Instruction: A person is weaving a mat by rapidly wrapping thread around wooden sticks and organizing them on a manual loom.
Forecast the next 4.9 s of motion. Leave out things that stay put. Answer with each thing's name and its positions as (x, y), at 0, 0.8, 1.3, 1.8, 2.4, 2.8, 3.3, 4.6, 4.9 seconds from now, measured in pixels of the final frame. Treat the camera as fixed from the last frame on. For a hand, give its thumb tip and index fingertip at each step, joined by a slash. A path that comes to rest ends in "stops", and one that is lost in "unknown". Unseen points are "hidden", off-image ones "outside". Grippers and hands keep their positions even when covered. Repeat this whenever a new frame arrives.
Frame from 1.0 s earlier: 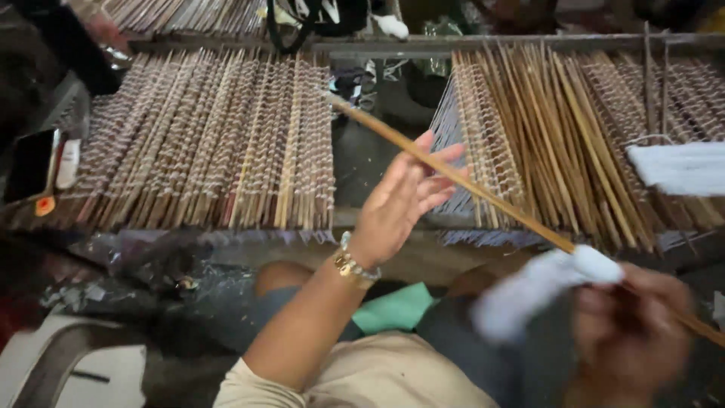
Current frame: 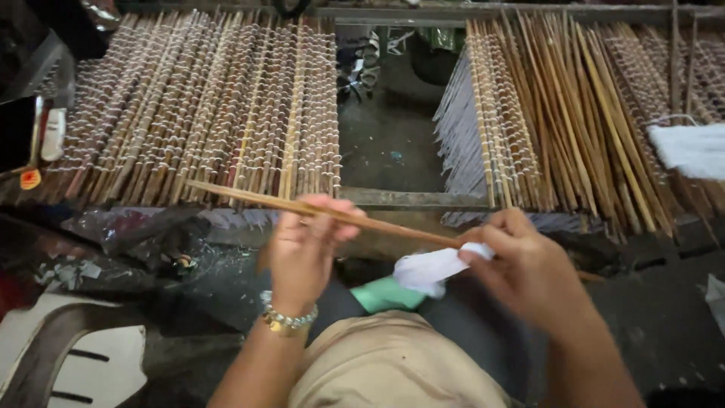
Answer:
long pointed wooden stick: (395, 229) (387, 229) (381, 223) (381, 215) (378, 226) (385, 220) (388, 223) (394, 221) (408, 219)
left hand: (335, 217)/(338, 205) (399, 241)/(410, 241) (420, 257)/(420, 250) (419, 253)/(420, 243) (381, 233)/(393, 230) (410, 252)/(417, 250) (402, 247)/(384, 256) (384, 244)/(383, 235) (353, 223)/(352, 218)
right hand: (462, 258)/(457, 242) (436, 251)/(456, 247) (437, 250)/(460, 261) (442, 237)/(450, 243) (434, 251)/(449, 258) (439, 250)/(445, 243) (435, 249)/(435, 241) (440, 237)/(449, 232) (455, 236)/(450, 221)

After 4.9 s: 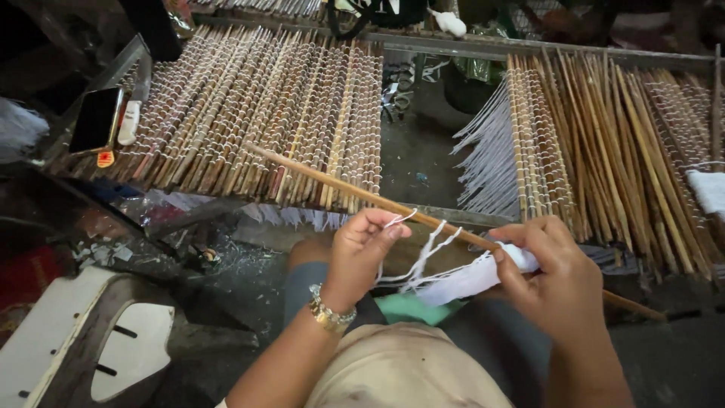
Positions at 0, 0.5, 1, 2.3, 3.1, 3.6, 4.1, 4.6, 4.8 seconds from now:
long pointed wooden stick: (453, 231) (451, 235) (451, 231) (454, 234) (429, 225) (465, 218) (508, 143) (440, 235) (411, 229)
bundle of white threads: (473, 275) (473, 277) (476, 275) (477, 278) (448, 269) (488, 279) (537, 240) (467, 268) (457, 272)
left hand: (399, 230)/(398, 225) (422, 243)/(428, 243) (423, 243)/(420, 237) (399, 226)/(411, 240) (378, 208)/(379, 226) (327, 194)/(333, 203) (321, 244)/(335, 257) (441, 234)/(459, 226) (440, 248)/(448, 229)
right hand: (499, 251)/(495, 237) (497, 255)/(499, 248) (494, 252)/(502, 248) (491, 255)/(493, 243) (462, 250)/(459, 230) (513, 239)/(521, 220) (575, 192)/(570, 191) (490, 259)/(484, 237) (495, 251)/(500, 253)

